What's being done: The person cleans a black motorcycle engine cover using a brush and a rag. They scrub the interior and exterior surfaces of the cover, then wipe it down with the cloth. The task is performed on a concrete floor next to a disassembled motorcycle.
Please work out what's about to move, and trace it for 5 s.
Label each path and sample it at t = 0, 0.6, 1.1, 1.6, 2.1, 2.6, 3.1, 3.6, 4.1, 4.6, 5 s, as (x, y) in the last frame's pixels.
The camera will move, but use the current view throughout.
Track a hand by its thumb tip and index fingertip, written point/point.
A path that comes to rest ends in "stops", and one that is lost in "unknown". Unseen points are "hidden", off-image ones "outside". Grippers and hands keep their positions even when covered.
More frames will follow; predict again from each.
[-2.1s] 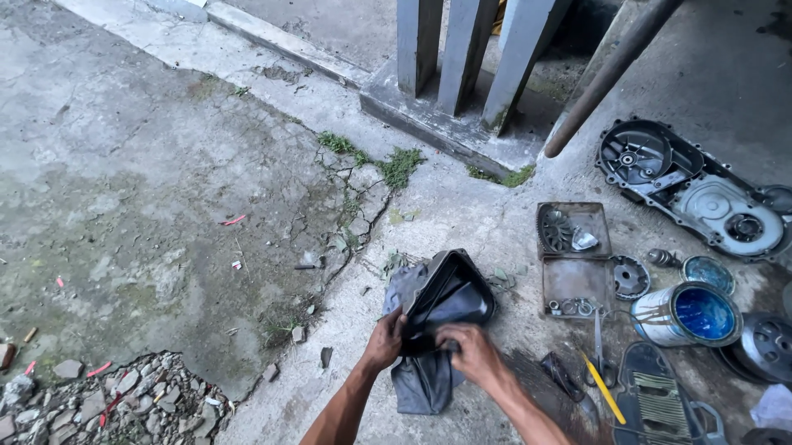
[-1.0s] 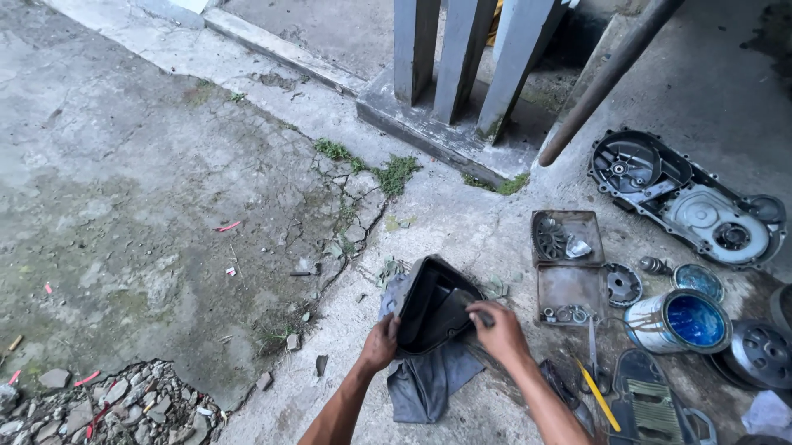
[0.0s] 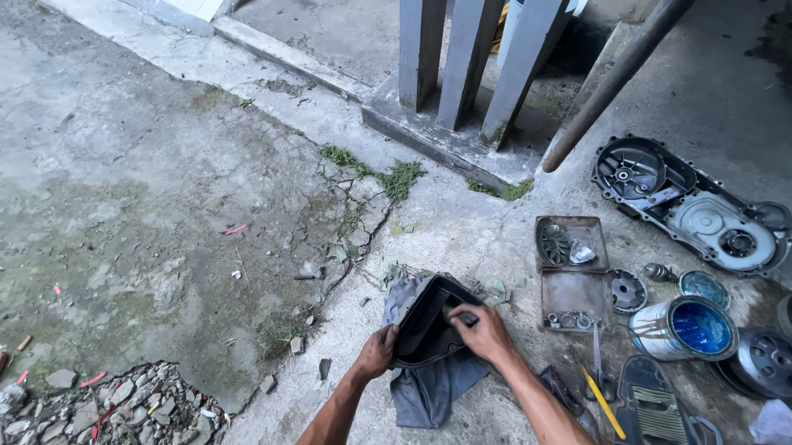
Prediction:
black plastic engine cover: (436, 321) (437, 327) (434, 332) (420, 331) (414, 313) (433, 308) (429, 308) (437, 309) (439, 319) stops
black-handled paintbrush: (460, 315) (437, 328) (431, 333) (473, 315) (469, 319) (580, 314) stops
thin yellow-handled tool: (601, 402) (601, 402) (601, 402) (601, 402) (601, 402) (592, 385) (584, 372) (519, 356) (476, 318) (463, 332) (449, 354)
left hand: (397, 325)/(399, 347) (391, 326)/(401, 346) (390, 326)/(398, 345) (352, 312)/(369, 342) (400, 323)/(387, 309) (417, 314)/(400, 292) (409, 321)/(404, 293) (415, 331)/(417, 292) (416, 332)/(421, 297) (408, 332)/(412, 299) (411, 330)/(413, 299)
right hand: (454, 321)/(453, 316) (448, 341)/(434, 338) (440, 340)/(424, 339) (469, 326)/(463, 314) (471, 325)/(472, 312) (599, 331)/(598, 326) (593, 382)/(598, 377) (527, 372)/(526, 364) (485, 324)/(484, 326) (485, 343)/(486, 358) (472, 358)/(472, 372)

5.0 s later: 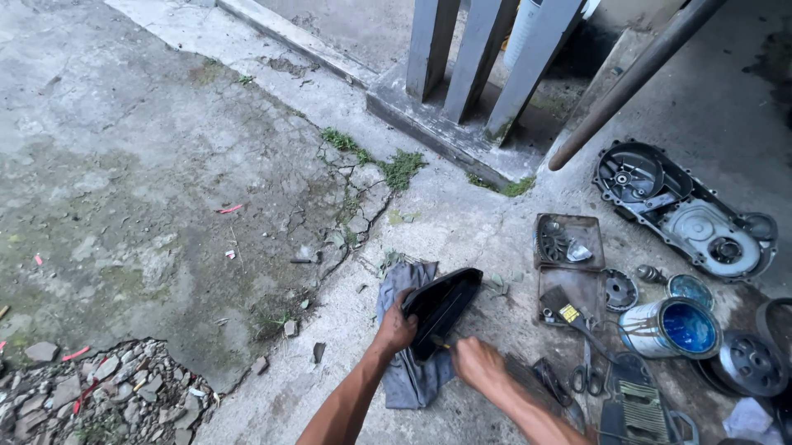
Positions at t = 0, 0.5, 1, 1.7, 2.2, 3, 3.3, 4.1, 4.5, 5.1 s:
black plastic engine cover: (439, 309) (432, 300) (425, 295) (446, 293) (462, 310) stops
thin yellow-handled tool: (444, 345) (583, 363) stops
small dark crumpled tube: (551, 382) (551, 382) (551, 382) (551, 382) (549, 376) (514, 283) (508, 281) stops
left hand: (409, 320)/(413, 289) (400, 309)/(405, 284) (401, 308)/(396, 285) (422, 304)/(417, 278) (432, 320)/(434, 288) (450, 308)/(454, 291) (451, 308)/(452, 293) (445, 301)/(442, 295) (445, 301)/(443, 297) (445, 302)/(442, 302)
right hand: (467, 350)/(466, 364) (596, 353)/(596, 347) (636, 373)/(636, 366) (682, 436)/(685, 426) (556, 396)/(565, 383) (498, 286)/(505, 278) (491, 299)/(497, 295) (496, 290)/(506, 290) (489, 298)/(528, 275) (494, 288)/(496, 278)

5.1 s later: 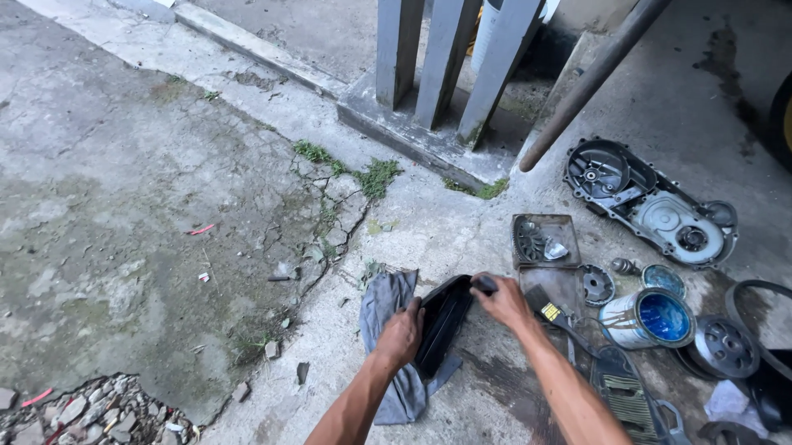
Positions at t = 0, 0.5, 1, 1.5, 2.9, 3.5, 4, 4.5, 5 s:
black plastic engine cover: (441, 321) (442, 316) (433, 310) (448, 303) (429, 323) (425, 319) (429, 322) (428, 325) (431, 319)
small dark crumpled tube: (484, 284) (492, 292) (491, 293) (499, 303) (488, 292) (497, 291) (490, 296) (478, 311) (473, 318)
left hand: (422, 310)/(420, 309) (428, 309)/(430, 295) (406, 321)/(398, 293) (423, 317)/(409, 281) (399, 321)/(389, 310) (391, 320)/(388, 304) (417, 304)/(404, 313) stops
right hand: (472, 291)/(473, 281) (478, 301)/(480, 291) (487, 304)/(488, 295) (475, 307)/(490, 309) (473, 304)/(483, 308) (479, 300)/(482, 299) (474, 305)/(476, 301) (454, 315)/(461, 317) (455, 327)/(461, 326)

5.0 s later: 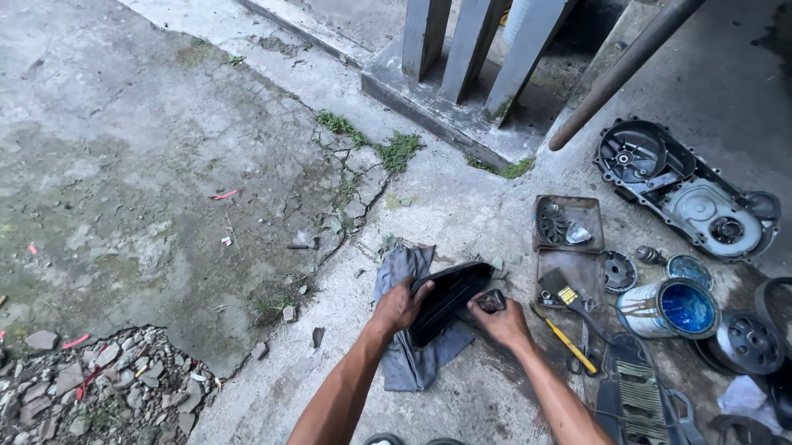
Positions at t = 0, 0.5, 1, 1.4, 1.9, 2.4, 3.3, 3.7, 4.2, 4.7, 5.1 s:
left hand: (432, 284)/(420, 290) (427, 282)/(422, 280) (428, 279)/(426, 274) (427, 278)/(425, 274) (424, 279)/(423, 274) (424, 279)/(418, 272) (424, 280)/(420, 275) (424, 281)/(420, 274) (425, 276)/(422, 272) (422, 276)/(418, 272) (418, 277)/(415, 273)
right hand: (470, 309)/(475, 309) (476, 296)/(480, 297) (466, 308)/(470, 303) (472, 307)/(475, 302) (465, 308)/(466, 310) (467, 300)/(500, 313) (465, 301)/(474, 312) (459, 303)/(463, 312) (463, 305)/(465, 307) (462, 305)/(464, 308) (463, 305)/(464, 298)

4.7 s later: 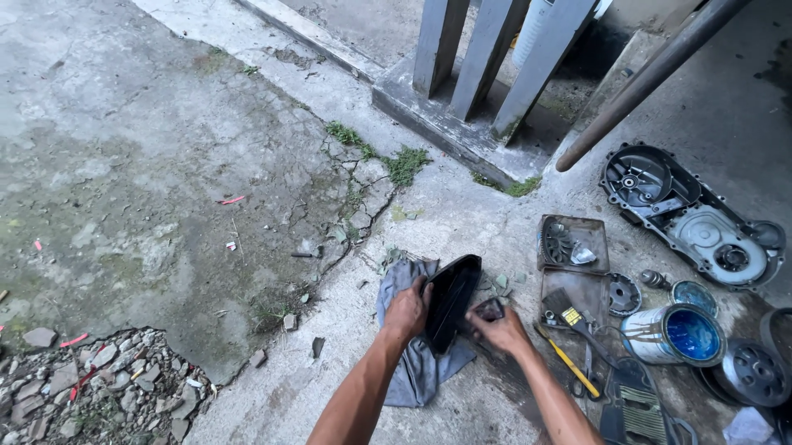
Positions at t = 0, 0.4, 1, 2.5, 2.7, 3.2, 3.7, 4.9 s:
small dark crumpled tube: (489, 310) (488, 310) (493, 301) (487, 321) (480, 325) (472, 321) stops
right hand: (470, 316)/(471, 319) (471, 316)/(472, 309) (474, 308)/(477, 302) (471, 325)/(471, 320) (462, 333)/(472, 337) (458, 332)/(461, 329) stops

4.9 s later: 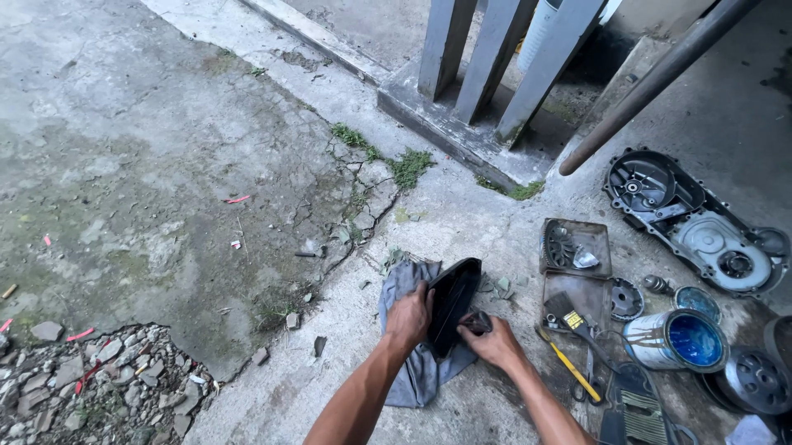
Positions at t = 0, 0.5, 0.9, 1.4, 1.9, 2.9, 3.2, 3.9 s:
black plastic engine cover: (452, 304) (456, 305) (462, 290) (457, 291) (448, 288) (441, 313) (440, 317) (452, 313)
small dark crumpled tube: (475, 324) (479, 335) (501, 328) (487, 329) (479, 333) (489, 325) (483, 333) (497, 313)
left hand: (430, 291)/(425, 295) (437, 293)/(431, 293) (416, 305)/(426, 295) (416, 315)/(417, 291) (405, 314)/(406, 293) (435, 281)/(431, 257) (432, 288)/(427, 264) (435, 280)/(433, 265)
right hand: (462, 334)/(464, 330) (458, 340)/(460, 351) (483, 327)/(491, 333) (469, 328)/(477, 334) (462, 331)/(459, 328) (470, 324)/(482, 336) (466, 335)/(470, 339) (470, 316)/(483, 321)

